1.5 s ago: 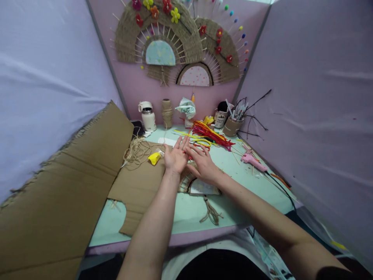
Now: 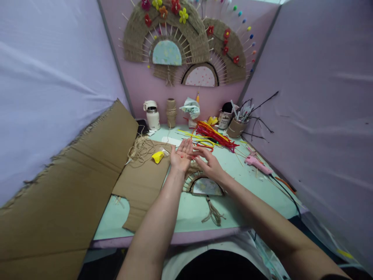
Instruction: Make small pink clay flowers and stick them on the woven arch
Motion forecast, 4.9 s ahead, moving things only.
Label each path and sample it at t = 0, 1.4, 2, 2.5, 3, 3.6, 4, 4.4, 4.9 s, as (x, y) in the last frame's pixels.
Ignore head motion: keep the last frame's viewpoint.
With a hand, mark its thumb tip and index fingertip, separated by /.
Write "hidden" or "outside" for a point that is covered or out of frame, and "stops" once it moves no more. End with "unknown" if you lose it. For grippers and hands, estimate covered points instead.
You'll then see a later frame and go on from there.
left hand: (172, 144)/(184, 138) (168, 143)/(185, 136) (172, 143)/(189, 137) (172, 144)/(188, 138) (171, 143)/(188, 138) (175, 142)/(193, 139) (182, 142)/(200, 142) (207, 148)/(209, 155) (214, 159)/(213, 166)
right hand: (195, 158)/(192, 148) (188, 174)/(186, 151) (186, 172)/(186, 147) (189, 174)/(186, 151) (187, 177)/(185, 154) (198, 159)/(193, 148) (202, 157)/(202, 148) (224, 163)/(224, 155) (221, 166)/(217, 160)

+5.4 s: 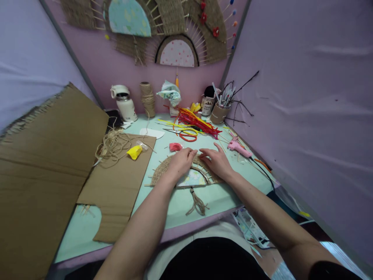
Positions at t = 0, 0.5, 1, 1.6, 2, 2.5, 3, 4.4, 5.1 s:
left hand: (197, 150)/(196, 156) (195, 154)/(199, 152) (196, 160)/(205, 156) (198, 160)/(203, 157) (197, 160)/(203, 158) (179, 146)/(179, 138) (176, 148)/(175, 139) (192, 146)/(188, 144) (192, 148)/(187, 144)
right hand: (203, 156)/(198, 151) (206, 155)/(202, 148) (218, 152)/(216, 147) (220, 152)/(217, 148) (220, 153)/(217, 148) (220, 152)/(218, 147) (207, 148)/(203, 144) (191, 148)/(186, 139) (193, 150)/(184, 139)

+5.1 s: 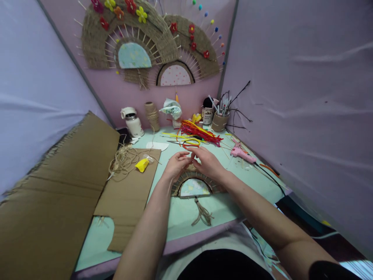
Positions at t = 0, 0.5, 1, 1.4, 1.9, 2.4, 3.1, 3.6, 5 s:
small pink clay piece: (192, 156) (167, 153) (167, 154) (169, 154) (173, 155) (169, 157) (169, 161) hidden hidden
left hand: (193, 158)/(189, 154) (168, 146)/(165, 145) (164, 148)/(165, 147) (169, 148)/(166, 146) (173, 152)/(170, 145) (157, 148)/(167, 141) (154, 149)/(166, 140) (148, 150)/(165, 141) (155, 150)/(171, 141)
right hand: (194, 160)/(185, 150) (184, 148)/(178, 141) (183, 154)/(177, 150) (182, 152)/(177, 149) (180, 150)/(176, 147) (178, 156)/(173, 150) (175, 168)/(167, 151) (171, 179)/(164, 161) (173, 179)/(170, 155)

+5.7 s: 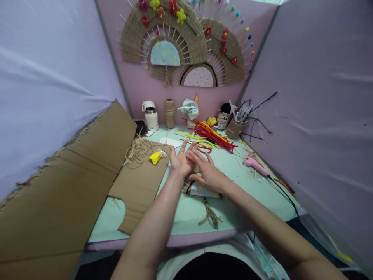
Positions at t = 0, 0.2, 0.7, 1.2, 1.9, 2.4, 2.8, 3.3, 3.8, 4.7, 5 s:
left hand: (171, 145)/(187, 139) (169, 144)/(187, 140) (168, 144)/(185, 139) (172, 145)/(190, 138) (178, 143)/(197, 140) (186, 143)/(199, 146) (193, 144)/(203, 151) stops
right hand: (187, 177)/(187, 153) (186, 183)/(184, 158) (188, 183)/(186, 159) (189, 175)/(190, 152) (193, 163)/(191, 154) (224, 163)/(226, 156) (219, 169)/(217, 165) (218, 169)/(215, 166) (218, 170)/(215, 167) (224, 178)/(216, 172) (222, 179)/(215, 172)

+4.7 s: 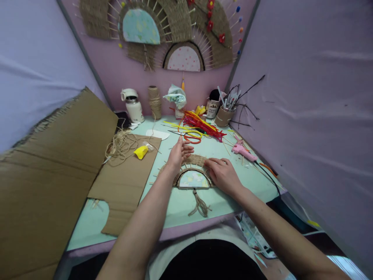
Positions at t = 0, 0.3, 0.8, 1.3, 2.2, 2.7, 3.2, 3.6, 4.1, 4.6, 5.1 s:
pink clay in plastic bag: hidden hidden hidden (180, 148) (180, 148) (180, 148) (180, 148) (181, 147) (193, 144) (200, 148) (201, 150)
left hand: (181, 134)/(190, 143) (181, 134)/(190, 142) (184, 135)/(190, 143) (196, 144)/(197, 150) (198, 163)/(206, 162) (197, 163)/(205, 163) (194, 157)/(200, 155) (180, 150)/(180, 141) (192, 145)/(192, 139) (198, 150)/(199, 144) (199, 153)/(201, 146)
right hand: (212, 168)/(205, 163) (210, 169)/(203, 162) (215, 167)/(208, 159) (211, 168)/(205, 161) (213, 167)/(207, 161) (212, 168)/(207, 160) (213, 166)/(208, 159) (212, 165)/(208, 157) (214, 149)/(210, 147) (213, 152)/(207, 150) (209, 155)/(204, 153)

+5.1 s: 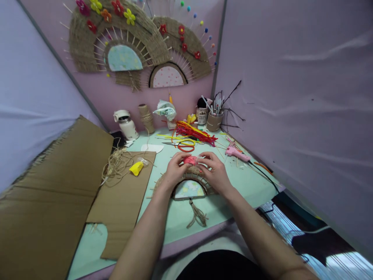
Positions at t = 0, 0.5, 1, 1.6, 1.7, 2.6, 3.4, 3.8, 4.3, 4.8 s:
pink clay in plastic bag: (191, 160) (190, 163) (191, 161) (183, 158) (175, 157) hidden hidden hidden hidden hidden
left hand: (191, 163)/(191, 156) (192, 165)/(193, 160) (191, 162)/(194, 158) (184, 159)/(184, 155) (176, 157)/(174, 152) (188, 156)/(187, 150) (180, 156)/(181, 155) (177, 154)/(180, 151) (174, 156)/(177, 151) (166, 151)/(177, 149)
right hand: (199, 163)/(194, 162) (196, 164)/(192, 163) (195, 163)/(193, 162) (201, 161)/(202, 163) (202, 158)/(202, 161) (212, 153)/(206, 154) (202, 160)/(199, 160) (189, 163)/(184, 161) (187, 160)/(182, 160) (180, 169)/(175, 153)

